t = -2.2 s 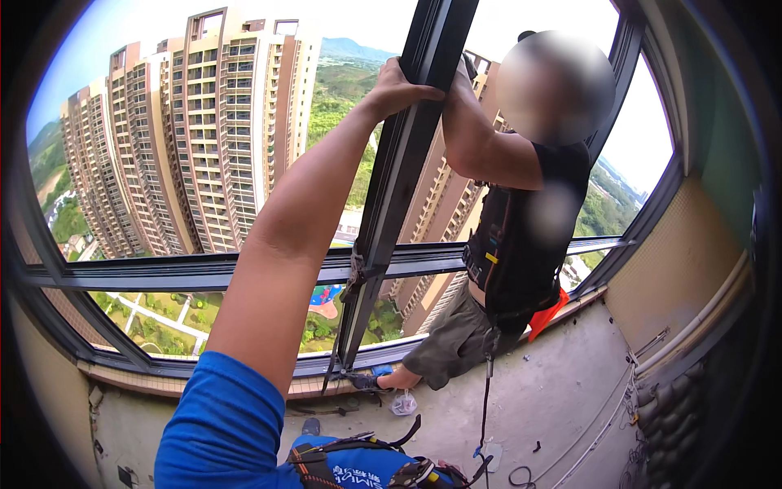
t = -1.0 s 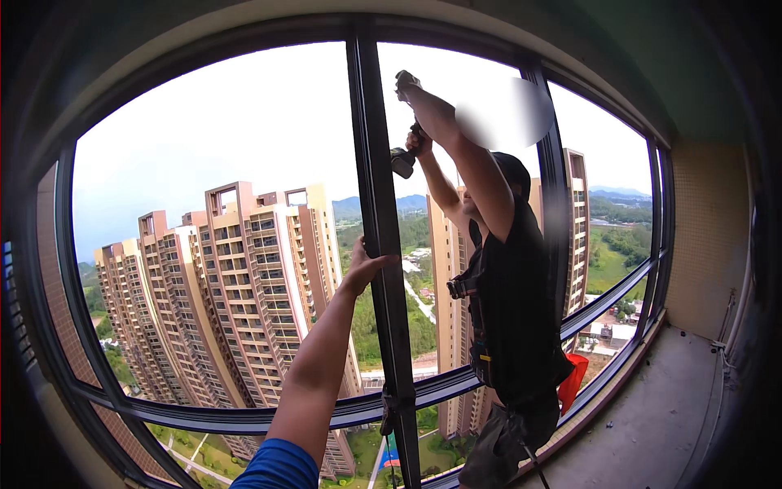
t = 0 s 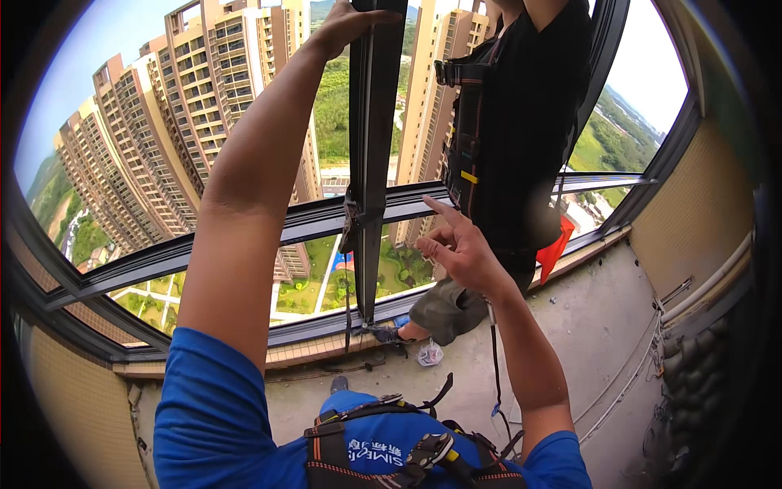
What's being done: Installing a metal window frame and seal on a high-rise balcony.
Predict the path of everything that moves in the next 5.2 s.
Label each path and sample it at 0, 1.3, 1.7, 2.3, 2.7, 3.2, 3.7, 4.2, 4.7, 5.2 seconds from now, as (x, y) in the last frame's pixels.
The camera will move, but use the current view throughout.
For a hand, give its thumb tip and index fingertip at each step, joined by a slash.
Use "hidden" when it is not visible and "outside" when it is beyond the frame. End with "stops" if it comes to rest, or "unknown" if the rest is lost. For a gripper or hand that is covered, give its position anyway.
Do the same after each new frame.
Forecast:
left hand: (397, 15)/outside (396, 15)/outside (391, 15)/(379, 6) (378, 29)/(345, 9) (391, 37)/(371, 8) (389, 28)/(359, 11) (390, 30)/(354, 9) (392, 26)/(363, 8) (390, 41)/(366, 15) (388, 41)/(377, 18)
right hand: (422, 242)/(426, 210) (437, 372)/(443, 368) (454, 457)/(453, 462) (454, 411)/(455, 411) (444, 410)/(442, 413) (392, 161)/(404, 134) (378, 65)/(375, 55) (380, 63)/(374, 53) (380, 78)/(375, 63) (379, 76)/(375, 62)

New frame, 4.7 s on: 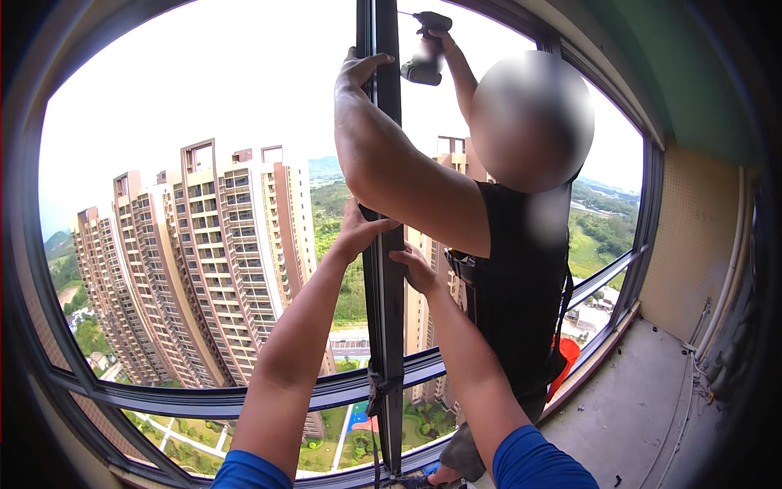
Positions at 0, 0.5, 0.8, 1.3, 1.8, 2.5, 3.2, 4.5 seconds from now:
left hand: (395, 223)/(372, 196) (395, 224)/(382, 200) (396, 226)/(384, 201) (397, 225)/(389, 206) (394, 226)/(380, 200) stops

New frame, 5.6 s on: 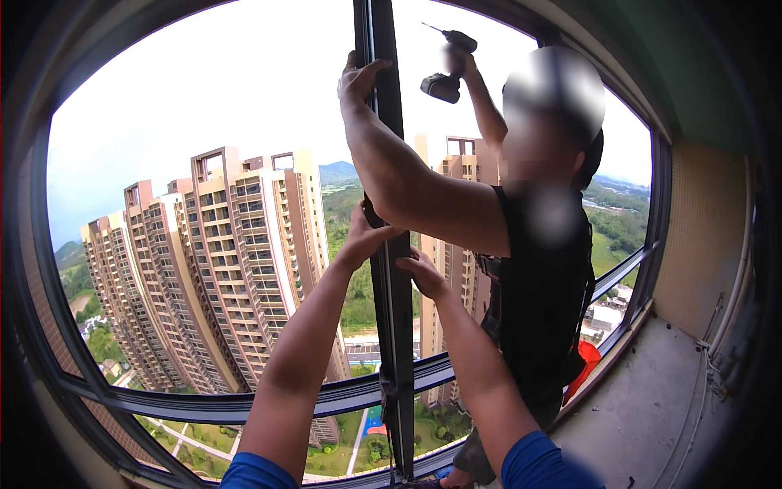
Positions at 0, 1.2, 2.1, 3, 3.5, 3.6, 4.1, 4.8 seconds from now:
left hand: (400, 228)/(379, 203) (328, 393)/(317, 376) (309, 409)/(296, 377) (242, 378)/(251, 378) (249, 417)/(261, 392) (246, 415)/(256, 393) (223, 406)/(225, 403) (213, 374)/(220, 371)
right hand: (398, 261)/(393, 243) (444, 244)/(414, 242) (369, 419)/(364, 432) (365, 419)/(317, 437) (285, 401)/(300, 373) (289, 413)/(300, 388) (310, 399)/(317, 384) (338, 398)/(341, 386)

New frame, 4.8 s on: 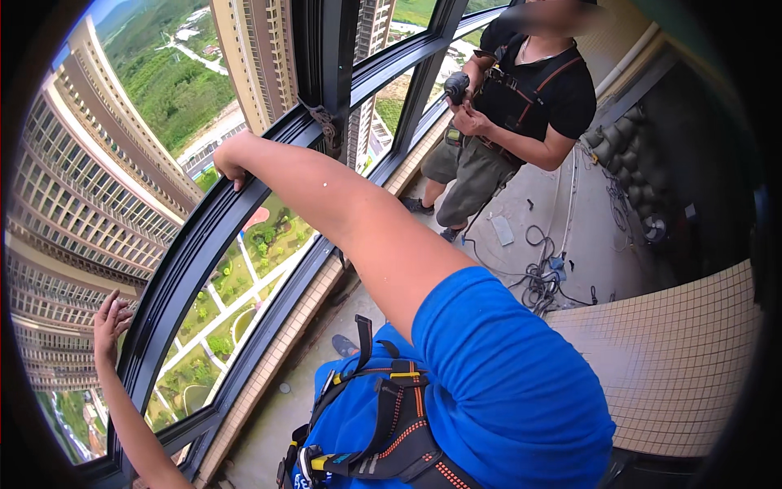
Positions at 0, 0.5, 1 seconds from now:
left hand: (116, 303)/(118, 291) (156, 324)/(156, 308) (157, 344)/(146, 299)
right hand: (239, 191)/(231, 177) (231, 204)/(225, 184) (220, 193)/(222, 186)

